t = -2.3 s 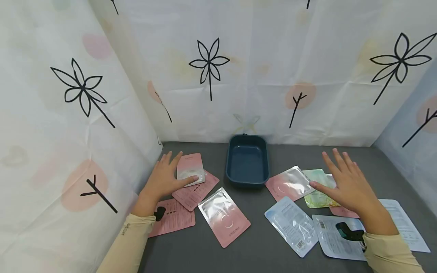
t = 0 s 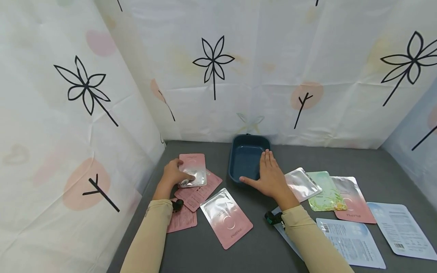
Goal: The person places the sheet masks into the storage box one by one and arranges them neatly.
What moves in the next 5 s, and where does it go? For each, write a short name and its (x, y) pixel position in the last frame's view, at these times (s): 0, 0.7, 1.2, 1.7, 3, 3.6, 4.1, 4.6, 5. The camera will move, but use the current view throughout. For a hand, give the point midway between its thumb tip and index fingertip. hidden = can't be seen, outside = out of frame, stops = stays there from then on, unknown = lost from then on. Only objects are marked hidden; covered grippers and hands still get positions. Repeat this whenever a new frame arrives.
pink and silver sheet mask packet: (193, 170) (196, 165) (209, 156) (228, 156) (248, 165) stops
left hand: (186, 169) (189, 160) (202, 152) (223, 150) (222, 159) (190, 168) (190, 176) (195, 182) (195, 184)

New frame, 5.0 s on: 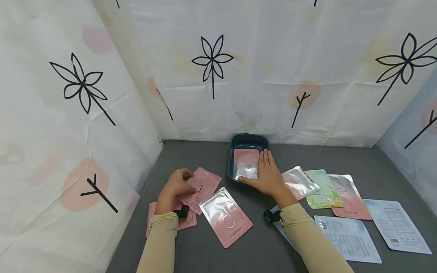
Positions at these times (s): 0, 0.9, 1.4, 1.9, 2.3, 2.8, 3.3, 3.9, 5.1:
pink sheet mask packet: (199, 190) (201, 178) (200, 172) (209, 162) (221, 157) (226, 156) (232, 161) (248, 164) (248, 164)
left hand: (194, 184) (196, 172) (195, 164) (204, 156) (215, 149) (223, 147) (228, 152) (224, 156) (184, 196)

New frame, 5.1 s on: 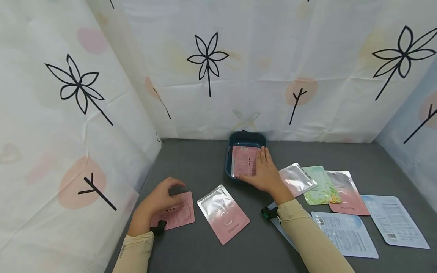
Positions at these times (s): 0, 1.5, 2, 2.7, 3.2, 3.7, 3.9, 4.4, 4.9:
pink sheet mask packet: (173, 212) (181, 208) (188, 186) (198, 171) (208, 164) (218, 158) (220, 157) (222, 153) (226, 154)
left hand: (182, 194) (179, 198) (181, 179) (191, 166) (201, 159) (212, 154) (215, 153) (217, 149) (221, 149)

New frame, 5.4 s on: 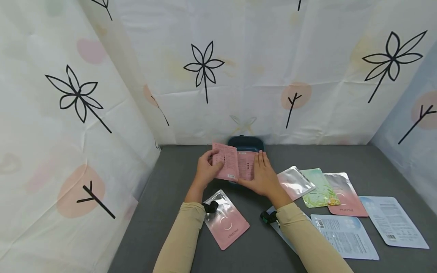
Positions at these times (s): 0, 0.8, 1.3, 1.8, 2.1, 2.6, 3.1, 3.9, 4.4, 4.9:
pink sheet mask packet: (226, 162) (245, 164) stops
left hand: (220, 156) (219, 161) (213, 171) (212, 186) (212, 193) (215, 201) (217, 205) (215, 209) stops

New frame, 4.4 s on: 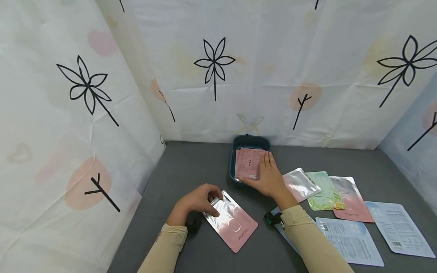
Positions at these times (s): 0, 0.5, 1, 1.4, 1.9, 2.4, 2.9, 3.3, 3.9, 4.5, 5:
pink and silver sheet mask packet: (230, 221) (231, 221) (230, 212) (228, 211) (226, 208) (220, 201) (216, 197) (211, 190) (206, 175) (206, 169) (212, 160)
left hand: (219, 209) (219, 208) (220, 201) (219, 200) (216, 197) (211, 192) (207, 187) (201, 182) (194, 171) (194, 167) (200, 159)

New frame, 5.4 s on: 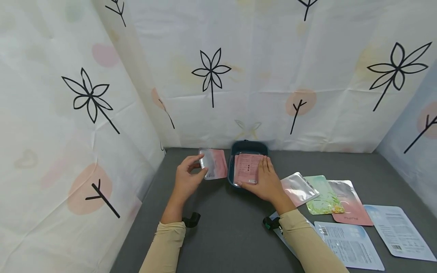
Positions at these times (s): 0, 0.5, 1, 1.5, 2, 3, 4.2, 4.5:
pink and silver sheet mask packet: (213, 164) (212, 161) (213, 159) (217, 159) (222, 164) (239, 168) (246, 170) (246, 170)
left hand: (205, 163) (204, 159) (206, 157) (209, 157) (214, 162) (225, 168) (230, 179) (228, 173)

